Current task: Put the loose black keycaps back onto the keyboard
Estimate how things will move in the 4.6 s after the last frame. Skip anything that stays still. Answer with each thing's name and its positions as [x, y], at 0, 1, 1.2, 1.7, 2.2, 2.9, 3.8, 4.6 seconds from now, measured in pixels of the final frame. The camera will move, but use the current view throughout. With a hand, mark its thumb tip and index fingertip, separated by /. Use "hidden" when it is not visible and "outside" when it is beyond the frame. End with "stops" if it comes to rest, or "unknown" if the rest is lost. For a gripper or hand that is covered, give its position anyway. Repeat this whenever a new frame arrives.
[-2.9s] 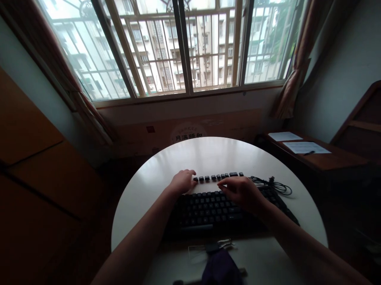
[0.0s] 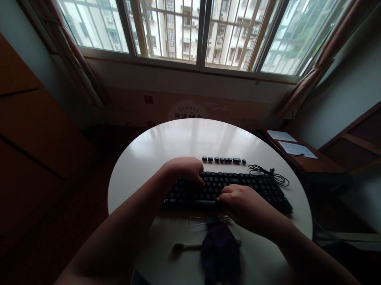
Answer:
small black keycap: [219, 201] [218, 205] [217, 206] [209, 202] stops
small black keycap: [205, 159] [205, 159] [205, 159] [205, 159] [202, 156] [229, 200] [226, 204] [225, 202]
left hand: [203, 186]/[196, 181] [202, 187]/[195, 181] [203, 187]/[195, 181] [189, 164]/[178, 167] [184, 161]/[173, 162] [179, 148]/[175, 153] [176, 143]/[173, 150] [174, 141]/[172, 148]
right hand: [226, 205]/[226, 212] [228, 208]/[226, 215] [228, 208]/[229, 217] [207, 157]/[204, 156] [205, 158]/[202, 157] [233, 205]/[230, 206] [237, 211]/[227, 207] [211, 160]/[208, 158]

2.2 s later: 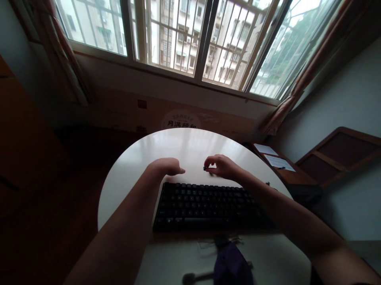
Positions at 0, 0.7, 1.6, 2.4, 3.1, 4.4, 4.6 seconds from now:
small black keycap: [206, 169] [237, 216] [235, 220] stops
small black keycap: [212, 171] [212, 171] [212, 171] [211, 171] [248, 207] [241, 217] [241, 218]
left hand: [187, 173]/[175, 174] [181, 158]/[175, 163] [178, 153]/[174, 160] [176, 151]/[173, 158] stops
right hand: [208, 171]/[206, 170] [242, 222]/[239, 223] [247, 228]/[236, 223] [212, 173]/[210, 170] [252, 215]/[247, 211] [247, 231]/[237, 218] [256, 208]/[246, 198]

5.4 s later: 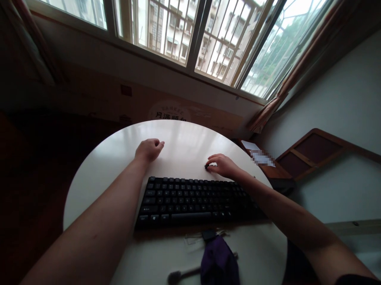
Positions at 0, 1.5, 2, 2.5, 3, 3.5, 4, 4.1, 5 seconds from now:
small black keycap: [207, 167] [236, 211] stops
small black keycap: [215, 168] [215, 168] [215, 168] [213, 167] [242, 193] [245, 209] stops
right hand: [208, 168]/[206, 166] [241, 217]/[232, 214] [231, 180]/[226, 178] [214, 169]/[211, 166] [244, 197]/[239, 195] [247, 212]/[243, 209] [247, 215]/[243, 212] stops

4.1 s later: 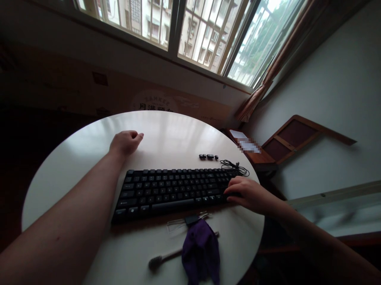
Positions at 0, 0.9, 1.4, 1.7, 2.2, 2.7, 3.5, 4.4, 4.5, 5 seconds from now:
small black keycap: [201, 157] [201, 157] [201, 157] [201, 157] [199, 155] [232, 189] [230, 194] stops
right hand: [228, 199]/[225, 196] [227, 199]/[224, 199] [219, 181]/[217, 181] [203, 158]/[200, 151] [201, 156]/[200, 155] [236, 194]/[231, 191] [233, 197]/[228, 195] stops

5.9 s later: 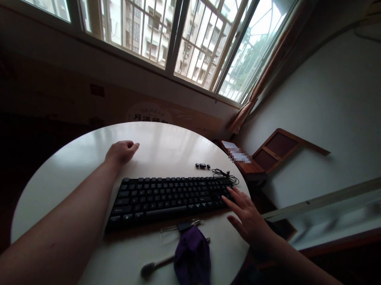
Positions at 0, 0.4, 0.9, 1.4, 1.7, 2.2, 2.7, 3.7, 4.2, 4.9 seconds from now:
small black keycap: [197, 165] [197, 165] [197, 166] [219, 178] [228, 200] [226, 200] stops
wide black keycap: [202, 166] [202, 166] [202, 166] [202, 166] [202, 166] [202, 166] [202, 166] [202, 166] [202, 166] [211, 164]
right hand: [226, 219]/[221, 202] [218, 184]/[212, 171] [199, 169]/[197, 165] [221, 180]/[218, 179] [230, 202]/[227, 200] [228, 203]/[224, 202] [228, 203]/[224, 201] [228, 203]/[225, 206] [209, 164]/[205, 162] [214, 167]/[211, 166]

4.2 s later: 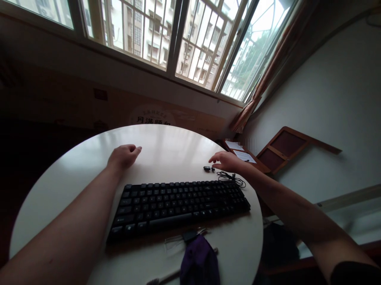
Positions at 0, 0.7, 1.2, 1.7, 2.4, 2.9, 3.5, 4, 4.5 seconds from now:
wide black keycap: [207, 169] [216, 166] [246, 202] [239, 202] stops
right hand: [214, 166]/[210, 164] [219, 170]/[216, 169] [248, 206]/[243, 204] [244, 206]/[239, 205] [244, 206]/[240, 208] [241, 204]/[239, 207] [260, 218]/[241, 201] [251, 201]/[237, 194] [217, 170]/[214, 163]

